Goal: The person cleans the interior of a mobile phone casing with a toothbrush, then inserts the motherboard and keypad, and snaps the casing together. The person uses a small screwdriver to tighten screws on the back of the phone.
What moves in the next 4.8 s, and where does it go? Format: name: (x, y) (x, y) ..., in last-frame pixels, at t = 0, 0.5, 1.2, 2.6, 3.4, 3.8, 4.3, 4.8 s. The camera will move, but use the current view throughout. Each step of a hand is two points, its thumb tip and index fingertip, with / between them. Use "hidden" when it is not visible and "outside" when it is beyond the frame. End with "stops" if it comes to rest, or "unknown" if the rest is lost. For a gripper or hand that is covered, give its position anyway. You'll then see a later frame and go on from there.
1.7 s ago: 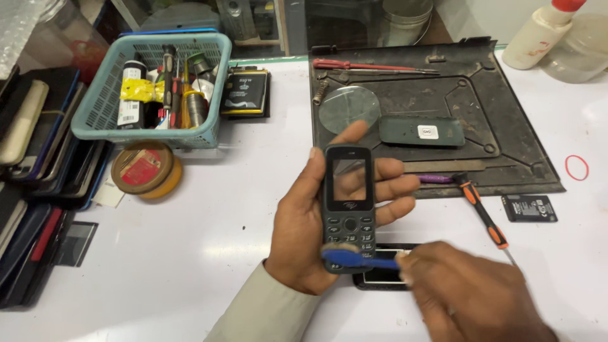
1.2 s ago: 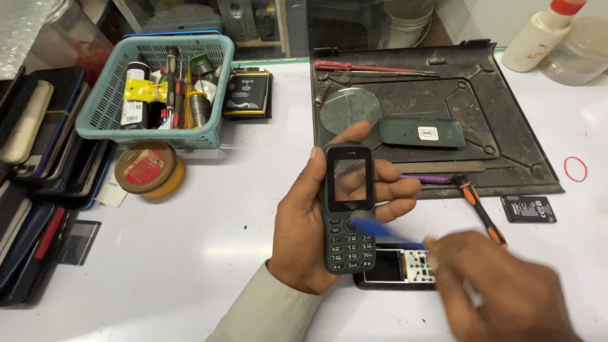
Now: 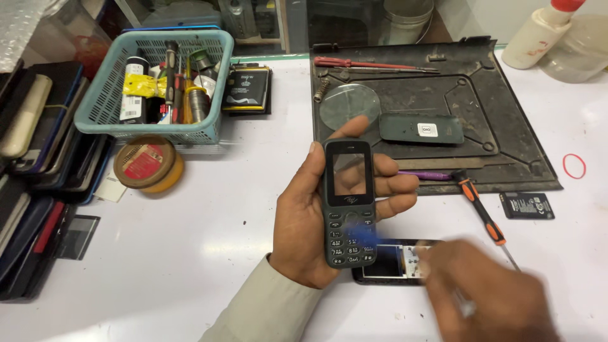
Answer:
black phone front casing with keypad: (350, 203) (344, 200) (339, 193) (370, 227) (371, 221) (367, 223) (363, 231) (369, 241)
blue toothbrush: (416, 249) (410, 251) (414, 266) (418, 203) (438, 196) (437, 200) (432, 204) (446, 213)
left hand: (310, 145)/(364, 121) (300, 146)/(353, 118) (292, 146)/(342, 123) (336, 152)/(396, 165) (354, 143)/(407, 170) (351, 144)/(403, 171) (338, 148)/(400, 174) (353, 164)/(408, 186)
right hand: (426, 267)/(426, 258) (420, 270)/(420, 259) (424, 275)/(421, 273) (431, 219)/(429, 199) (451, 205)/(451, 192) (449, 207)/(450, 197) (444, 216)/(441, 199) (454, 225)/(451, 210)

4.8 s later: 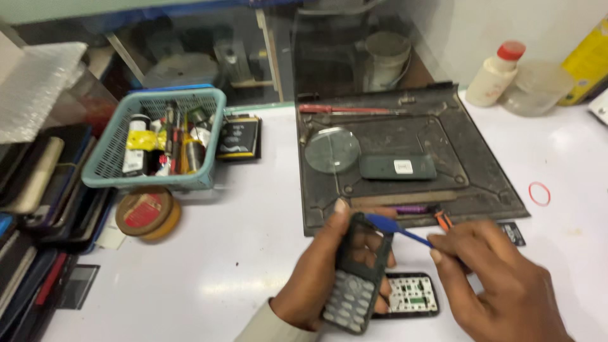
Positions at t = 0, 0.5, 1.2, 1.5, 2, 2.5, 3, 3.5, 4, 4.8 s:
black phone front casing with keypad: (358, 273) (354, 267) (328, 237) (357, 239) (390, 241) (398, 225) (388, 228) (416, 237) (440, 252) (432, 248)
blue toothbrush: (427, 242) (412, 277) (519, 205) (534, 217) stops
left hand: (338, 199)/(392, 217) (332, 201)/(385, 218) (313, 191)/(335, 167) (346, 196)/(334, 196) (276, 185)/(286, 184) (360, 229)/(354, 200) (346, 211)/(347, 220) (351, 267)/(334, 228) outside/(347, 255) (364, 334)/(354, 248)
right hand: (439, 253)/(435, 238) (426, 290)/(422, 278) (523, 210)/(526, 199) (418, 288)/(417, 252) (434, 247)/(425, 225) (437, 241)/(429, 216) (418, 264)/(417, 204) (442, 286)/(435, 220) (466, 294)/(470, 234) (447, 330)/(458, 318)

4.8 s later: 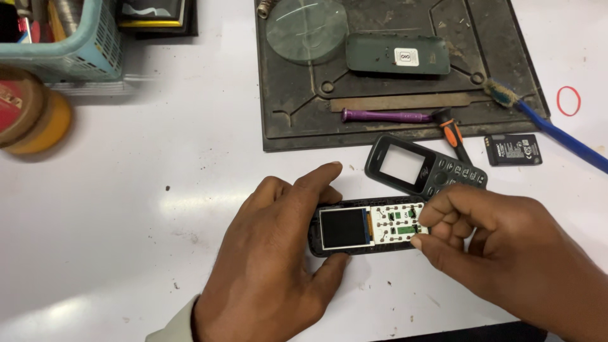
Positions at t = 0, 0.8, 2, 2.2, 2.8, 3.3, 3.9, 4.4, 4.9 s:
black phone front casing with keypad: (426, 169) (426, 169) (426, 179) (428, 183) (460, 126) (426, 142) (404, 198) (377, 218) (377, 224)
left hand: (340, 260)/(335, 167) (342, 259)/(333, 162) (326, 256)/(323, 148) (317, 250)/(317, 146) (322, 248)/(311, 145) (322, 249)/(320, 150) (280, 230)/(295, 138) (283, 230)/(294, 142) (299, 227)/(299, 142)
right hand: (420, 248)/(434, 237) (425, 238)/(436, 220) (449, 222)/(446, 164) (452, 221)/(456, 165) (458, 194)/(466, 110) (421, 193)/(431, 136) (434, 241)/(423, 163) (409, 255)/(393, 186) (407, 262)/(392, 194)

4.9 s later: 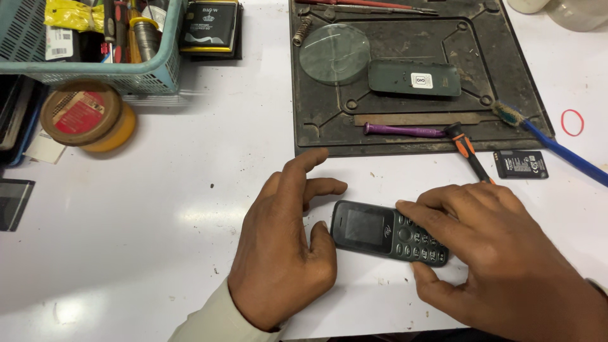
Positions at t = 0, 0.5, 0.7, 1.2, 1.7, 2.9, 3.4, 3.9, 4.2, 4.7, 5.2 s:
black phone front casing with keypad: (390, 233) (387, 231) (386, 231) (385, 231) (378, 252) (388, 264) (381, 266) (400, 254) (426, 258) (429, 270) (436, 283)
phone body with screen and motherboard: hidden hidden hidden (385, 242) (379, 248) (391, 256) (385, 258) (408, 248) (436, 254) (440, 265) (451, 279)
left hand: (317, 232)/(320, 154) (335, 235)/(323, 156) (339, 238)/(344, 173) (353, 252)/(346, 199) (359, 271)/(356, 244) (360, 283)/(355, 256) (354, 278)/(349, 258) (365, 267)/(365, 236) (417, 263)/(419, 243) (415, 275)/(413, 255) (439, 299)/(429, 260)
right hand: (419, 273)/(405, 206) (415, 276)/(403, 203) (413, 272)/(400, 211) (401, 262)/(392, 204) (395, 275)/(394, 242) (427, 282)/(420, 245) (420, 284)/(419, 261) (442, 276)/(435, 243) (422, 274)/(421, 239) (431, 291)/(430, 246) (441, 296)/(442, 253)

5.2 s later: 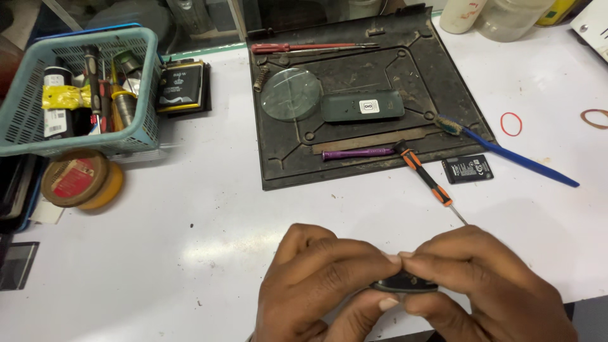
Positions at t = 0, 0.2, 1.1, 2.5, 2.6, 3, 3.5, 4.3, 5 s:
black phone front casing with keypad: (403, 286) (394, 289) (361, 280) (354, 283) (355, 283) (367, 280) (376, 290) (387, 286) (368, 254)
phone body with screen and motherboard: (403, 280) (394, 283) (362, 268) (355, 272) (356, 272) (366, 268) (372, 275) (385, 277) (367, 232)
left hand: (400, 301)/(392, 265) (383, 294)/(381, 276) (343, 276)/(350, 263) (344, 283)/(342, 275) (342, 282)/(342, 274) (329, 280)/(330, 269) (368, 295)/(354, 273) (366, 291)/(364, 269) (334, 232)/(344, 224)
right hand: (412, 299)/(409, 257) (405, 304)/(401, 266) (385, 290)/(373, 260) (378, 294)/(373, 270) (374, 290)/(370, 270) (401, 287)/(391, 257) (416, 299)/(395, 265) (409, 296)/(402, 266) (407, 257)/(389, 224)

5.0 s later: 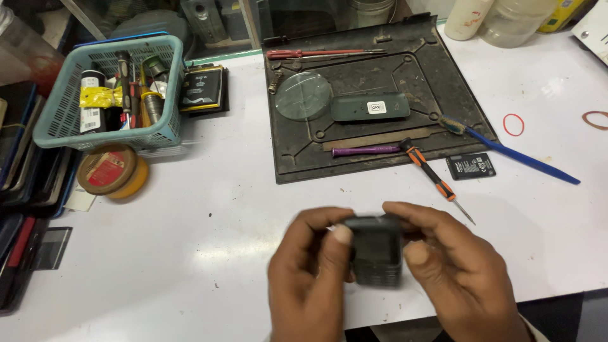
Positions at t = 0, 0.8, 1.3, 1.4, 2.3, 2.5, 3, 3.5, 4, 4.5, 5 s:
black phone front casing with keypad: (373, 249) (372, 226) hidden hidden hidden hidden hidden hidden hidden hidden hidden
phone body with screen and motherboard: (373, 228) (373, 211) (370, 226) (371, 227) (377, 236) (376, 235) (370, 232) (368, 232) (368, 230) (364, 226) (367, 223)
left hand: (341, 226)/(351, 220) (359, 226)/(352, 181) (353, 249)/(345, 200) (341, 260)/(337, 214) (348, 275)/(343, 216) (342, 269)/(338, 226) (337, 256)/(337, 215) (335, 256)/(335, 217) (332, 256)/(335, 216) (330, 252)/(327, 216) (333, 250)/(330, 215)
right hand: (412, 252)/(395, 221) (399, 242)/(399, 196) (427, 218)/(425, 182) (433, 186)/(426, 160) (383, 114)/(392, 112) (416, 121)/(434, 127) (443, 261)/(437, 249) (435, 263)/(427, 250) (446, 260)/(432, 246) (444, 273)/(447, 267) (437, 253)/(435, 240)

